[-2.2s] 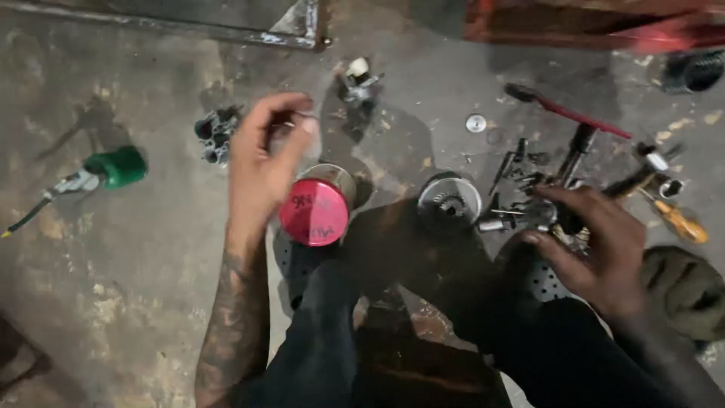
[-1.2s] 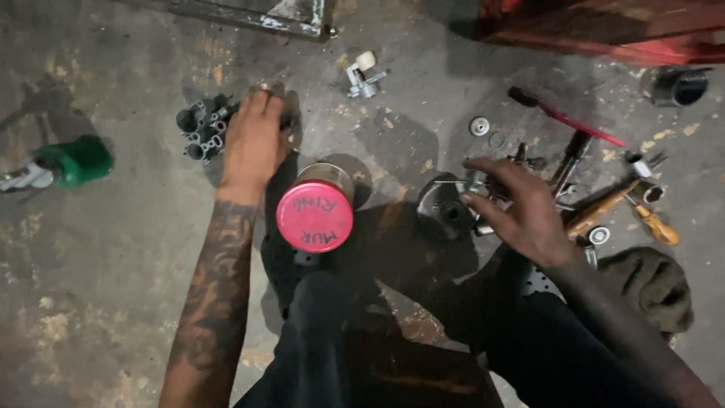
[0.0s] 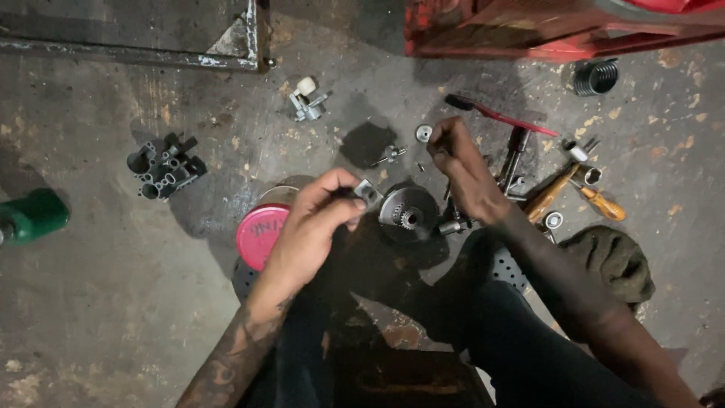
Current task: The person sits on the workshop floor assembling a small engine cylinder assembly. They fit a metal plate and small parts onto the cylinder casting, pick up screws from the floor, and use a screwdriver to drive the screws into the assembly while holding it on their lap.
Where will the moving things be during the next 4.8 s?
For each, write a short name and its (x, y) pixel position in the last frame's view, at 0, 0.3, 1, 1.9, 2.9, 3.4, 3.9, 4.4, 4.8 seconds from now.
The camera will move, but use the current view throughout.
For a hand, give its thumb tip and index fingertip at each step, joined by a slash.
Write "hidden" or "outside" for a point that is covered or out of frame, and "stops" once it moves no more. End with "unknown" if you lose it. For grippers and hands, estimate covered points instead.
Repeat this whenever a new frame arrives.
flat grey metal throttle slide plate: (365, 195) (385, 210) (385, 209) (384, 204) (391, 205) (346, 180) (387, 215) (364, 215) (359, 204)
thin wire coil spring: hidden (436, 196) (433, 209) (449, 194) (460, 204) (460, 210) (460, 216) hidden hidden
left hand: (360, 208)/(365, 201) (376, 218)/(382, 211) (389, 223)/(394, 218) (388, 211)/(395, 200) (404, 219)/(413, 189) (353, 195)/(355, 152) (397, 229)/(411, 189) (372, 232)/(377, 192) (365, 221)/(373, 179)
right hand: (434, 158)/(427, 141) (417, 210)/(430, 182) (419, 224)/(428, 202) (439, 210)/(450, 178) (444, 214)/(468, 199) (487, 142)/(500, 147) (444, 225)/(462, 211) (603, 266)/(570, 255) (546, 210)/(566, 202)

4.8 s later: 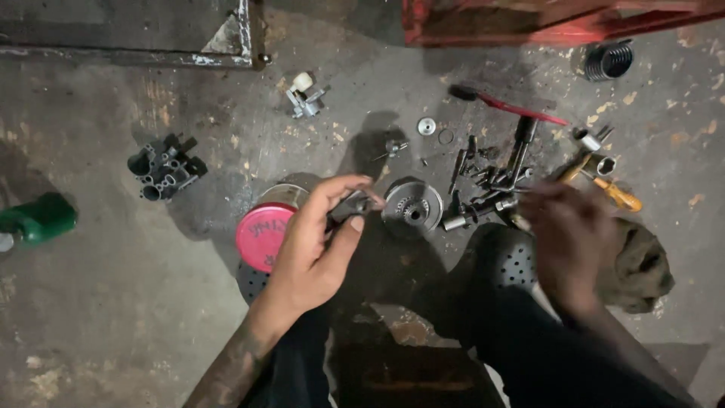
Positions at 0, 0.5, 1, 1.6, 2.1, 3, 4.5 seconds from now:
flat grey metal throttle slide plate: (350, 207) (318, 211) (279, 241) hidden hidden hidden hidden
carburetor top cover with thin rod: (393, 148) (392, 154) (410, 159) hidden hidden hidden hidden
left hand: (356, 225)/(363, 182) (327, 230)/(332, 184) (293, 265)/(298, 215) unknown
right hand: (550, 208)/(571, 198) (387, 176)/(387, 132) (414, 168)/(411, 149) unknown

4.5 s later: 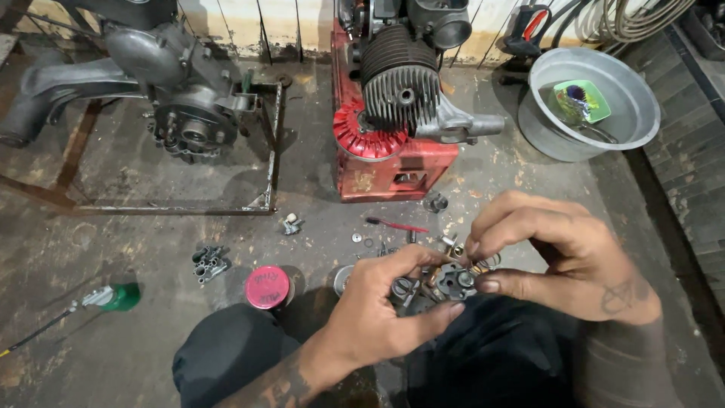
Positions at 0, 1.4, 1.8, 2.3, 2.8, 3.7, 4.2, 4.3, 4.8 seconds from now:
flat grey metal throttle slide plate: (403, 288) (396, 276) (414, 299) (426, 328) (430, 334) (432, 324) (427, 323) (427, 323) (429, 317)
carburetor top cover with thin rod: (453, 282) (447, 275) (462, 300) (472, 335) (471, 337) (461, 322) (456, 315) (456, 314) (451, 308)
thin wire coil spring: (486, 262) (497, 243) (465, 242) (445, 309) (434, 316) (437, 297) (432, 298) (433, 295) (439, 290)
left hand: (450, 315)/(448, 271) (435, 294)/(450, 266) (458, 328)/(453, 287) (456, 357)/(445, 331) (457, 362)/(451, 333) (455, 336)/(462, 286) (453, 337)/(446, 297) (454, 335)/(444, 297) (452, 320)/(435, 286)
right hand: (484, 291)/(483, 265) (498, 269)/(506, 223) (478, 260)/(480, 217) (463, 313)/(456, 305) (473, 317)/(469, 319) (449, 317)/(455, 295) (462, 317)/(449, 307) (462, 319)/(449, 307) (454, 297)/(454, 285)

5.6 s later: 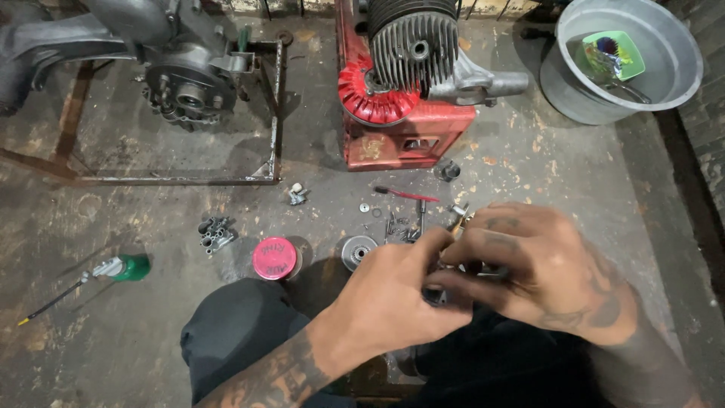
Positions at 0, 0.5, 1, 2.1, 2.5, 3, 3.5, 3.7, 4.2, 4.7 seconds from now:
flat grey metal throttle slide plate: (434, 295) (427, 284) (424, 276) (359, 234) (355, 219) (375, 201) (336, 219) (331, 217) (359, 197) (367, 182)
carburetor top cover with thin rod: hidden hidden (456, 260) (408, 201) (408, 188) (464, 178) (451, 208) (449, 208) (437, 226) (435, 220)
thin wire coil spring: (476, 270) (453, 268) (516, 237) (434, 219) hidden hidden hidden hidden hidden hidden
left hand: (457, 301)/(447, 260) (457, 294)/(445, 252) (453, 292)/(437, 246) (411, 232)/(400, 188) (405, 223)/(396, 178) (372, 228)/(382, 180) (377, 239)/(400, 207) (377, 236)/(398, 202) (367, 212)/(390, 193) (375, 197)/(405, 168)
right hand: (442, 288)/(456, 273) (435, 282)/(452, 269) (496, 255)/(509, 237) (394, 232)/(391, 212) (419, 217)/(415, 199) (489, 196)/(483, 178) (487, 234)/(476, 208) (488, 235)/(472, 208) (458, 244)/(447, 241) (463, 232)/(453, 231)

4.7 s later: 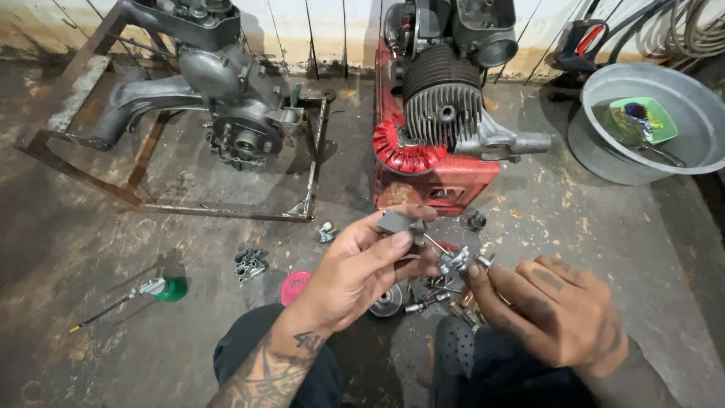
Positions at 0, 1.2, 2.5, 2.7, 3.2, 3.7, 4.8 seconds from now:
flat grey metal throttle slide plate: (399, 224) (430, 250) (429, 247) (427, 246) (421, 244) (424, 246) (403, 236)
carburetor top cover with thin rod: (458, 262) (483, 296) (473, 294) (472, 289) (465, 280) (474, 264) (477, 242)
thin wire coil spring: hidden (526, 223) (461, 261) (462, 259) (457, 256) (463, 252) (449, 234)
left hand: (405, 238)/(432, 214) (433, 266)/(459, 245) (436, 263)/(456, 248) (439, 265)/(455, 248) (442, 263)/(450, 246) (445, 267)/(453, 249) (425, 253)/(430, 230)
right hand: (484, 276)/(474, 274) (522, 238)/(520, 205) (476, 284)/(493, 265) (476, 281)/(494, 265) (465, 272)/(487, 255) (473, 277)/(492, 242) (462, 273)/(498, 225)

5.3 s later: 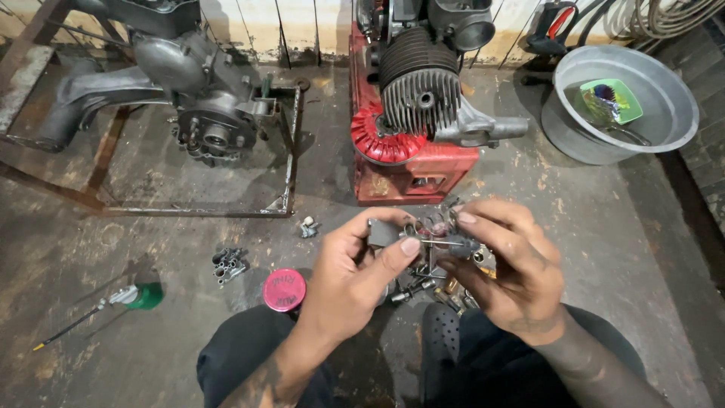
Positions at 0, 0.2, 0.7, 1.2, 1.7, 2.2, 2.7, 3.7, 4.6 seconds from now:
flat grey metal throttle slide plate: (384, 233) (388, 236) (388, 239) (387, 246) (369, 246) (370, 244) (373, 245) (386, 235) (398, 233)
carburetor top cover with thin rod: (463, 245) (465, 241) (465, 246) (465, 253) (447, 257) (452, 255) (455, 256) (468, 238) (479, 243)
thin wire coil spring: (431, 228) (434, 228) (436, 236) (431, 247) (415, 250) (418, 249) (420, 251) (443, 233) (448, 234)
left hand: (408, 252)/(411, 225) (417, 255)/(416, 224) (427, 258)/(420, 225) (428, 270)/(419, 221) (432, 269)/(388, 241) (434, 264)/(389, 240) (437, 262)/(392, 240) (403, 267)/(408, 214) (420, 256)/(427, 216)
right hand: (439, 264)/(461, 219) (447, 262)/(468, 224) (451, 269)/(470, 239) (445, 276)/(479, 247) (432, 278)/(457, 258) (434, 280)/(480, 249) (438, 274)/(477, 257) (451, 261)/(485, 231) (460, 263)/(477, 228)

